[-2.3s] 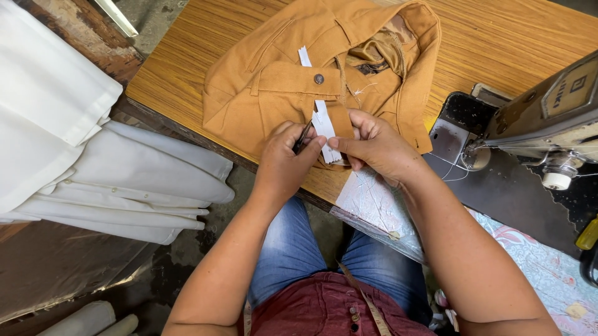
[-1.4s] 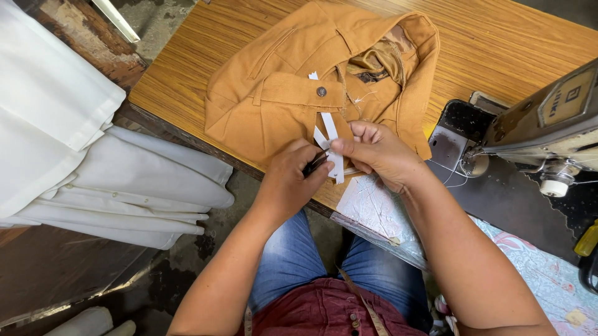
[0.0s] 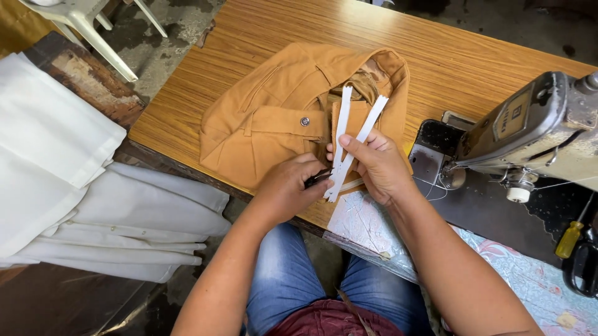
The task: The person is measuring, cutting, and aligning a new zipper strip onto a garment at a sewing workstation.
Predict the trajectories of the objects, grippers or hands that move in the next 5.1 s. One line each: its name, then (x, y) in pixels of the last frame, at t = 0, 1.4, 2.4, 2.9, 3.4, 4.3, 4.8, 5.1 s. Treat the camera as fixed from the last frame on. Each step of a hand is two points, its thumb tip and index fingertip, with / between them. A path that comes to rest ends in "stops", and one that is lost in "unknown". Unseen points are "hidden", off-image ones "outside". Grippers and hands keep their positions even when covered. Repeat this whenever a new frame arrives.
white zipper: (348, 145) (352, 155) (344, 157) (346, 153) (349, 150) (351, 149) (352, 150) (353, 145)
right hand: (339, 138)/(338, 136) (344, 139)/(347, 121) (333, 164)/(330, 154) (335, 157)/(332, 145) (340, 147)/(338, 135) (344, 140)/(340, 133) (346, 136)/(345, 128) (348, 129)/(348, 120)

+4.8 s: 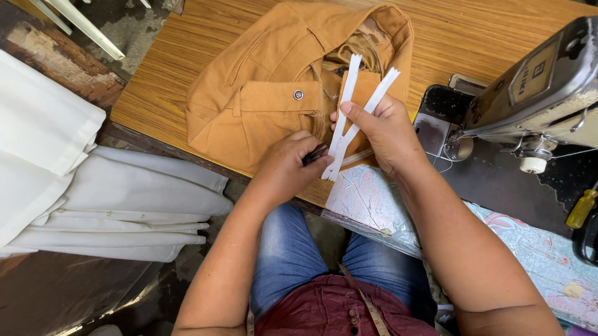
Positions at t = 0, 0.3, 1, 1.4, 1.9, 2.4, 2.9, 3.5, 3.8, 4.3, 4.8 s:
white zipper: (349, 123) (350, 117) (290, 90) (294, 95) (308, 99) (314, 93) (312, 94) (311, 103) (307, 106) (307, 110) (301, 118)
black thread snips: (315, 154) (313, 154) (275, 129) (277, 123) (291, 128) (290, 142) (290, 141) (288, 151) (278, 128) (279, 112) (271, 92)
left hand: (326, 160)/(324, 157) (323, 159)/(322, 156) (297, 129)/(291, 134) (300, 127)/(297, 127) (312, 130)/(309, 131) (307, 145)/(309, 141) (312, 143)/(309, 141) (308, 149)/(307, 148) (294, 122)/(300, 124) (297, 114)/(298, 110) (289, 92)/(294, 88)
right hand: (342, 107)/(341, 99) (343, 100)/(343, 89) (283, 68)/(292, 67) (309, 123)/(311, 114) (315, 131)/(319, 125) (316, 124)/(322, 123) (314, 124)/(325, 129) (312, 132)/(319, 133) (307, 134)/(316, 136) (308, 138)/(317, 141) (313, 145)/(324, 146)

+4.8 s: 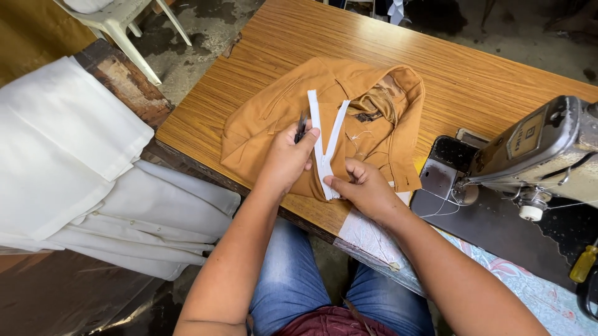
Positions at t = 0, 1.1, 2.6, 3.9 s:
white zipper: (323, 153) (319, 153) (332, 144) (334, 144)
black thread snips: (300, 129) (269, 121) (302, 105) (305, 103)
left hand: (316, 130)/(319, 128) (293, 119)/(287, 121) (317, 102)/(315, 104) (317, 100)/(315, 105)

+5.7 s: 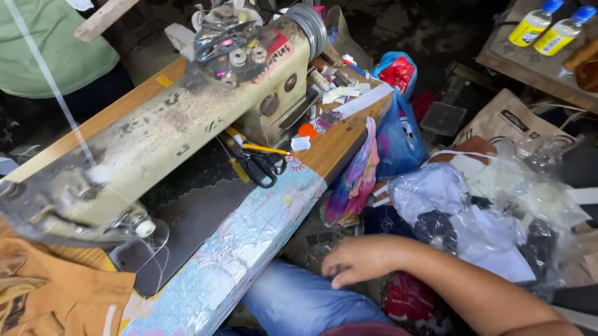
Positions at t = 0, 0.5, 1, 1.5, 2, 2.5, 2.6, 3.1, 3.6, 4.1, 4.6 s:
brown thread spool: hidden hidden hidden hidden (339, 43) (304, 166) (280, 207) outside outside outside outside
right hand: (334, 287)/(325, 278) (341, 88)/(338, 82) (293, 77)/(293, 74) (317, 65)/(319, 65) (347, 42)/(337, 48) (318, 165)/(302, 167) (291, 208)/(275, 200) outside outside outside outside/(137, 331)

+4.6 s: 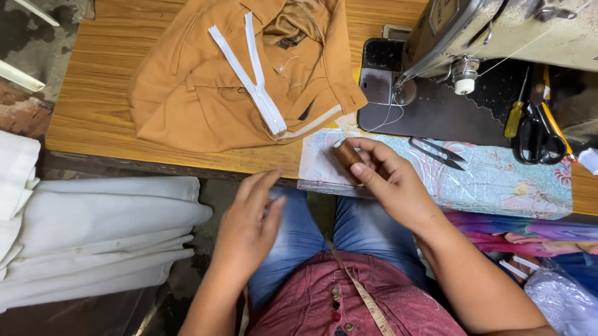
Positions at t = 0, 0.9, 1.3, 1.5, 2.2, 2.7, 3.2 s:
tan shorts: (248, 70) (248, 70) (248, 70) (248, 70) (239, 65) (239, 62) (243, 59)
brown thread spool: (349, 157) (347, 146) (298, 103) (283, 87) (271, 95) (296, 61) (299, 65)
left hand: (283, 201)/(282, 170) (335, 164)/(337, 169) (267, 127)/(261, 134) (248, 111)/(245, 119) (236, 108)/(234, 112) (253, 78)/(247, 86) (254, 79)/(246, 89)
right hand: (355, 168)/(349, 141) (342, 164)/(331, 135) (282, 113)/(289, 105) (270, 97)/(283, 82) (259, 106)/(272, 84) (280, 74)/(289, 54) (281, 74)/(296, 57)

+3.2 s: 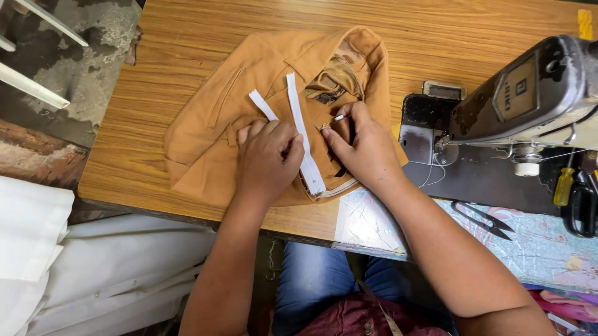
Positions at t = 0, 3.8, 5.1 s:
tan shorts: (285, 114) (282, 131) (282, 131)
brown thread spool: (343, 124) hidden (404, 251)
right hand: (324, 133)/(340, 116) outside/(588, 265) (379, 255)/(376, 247)

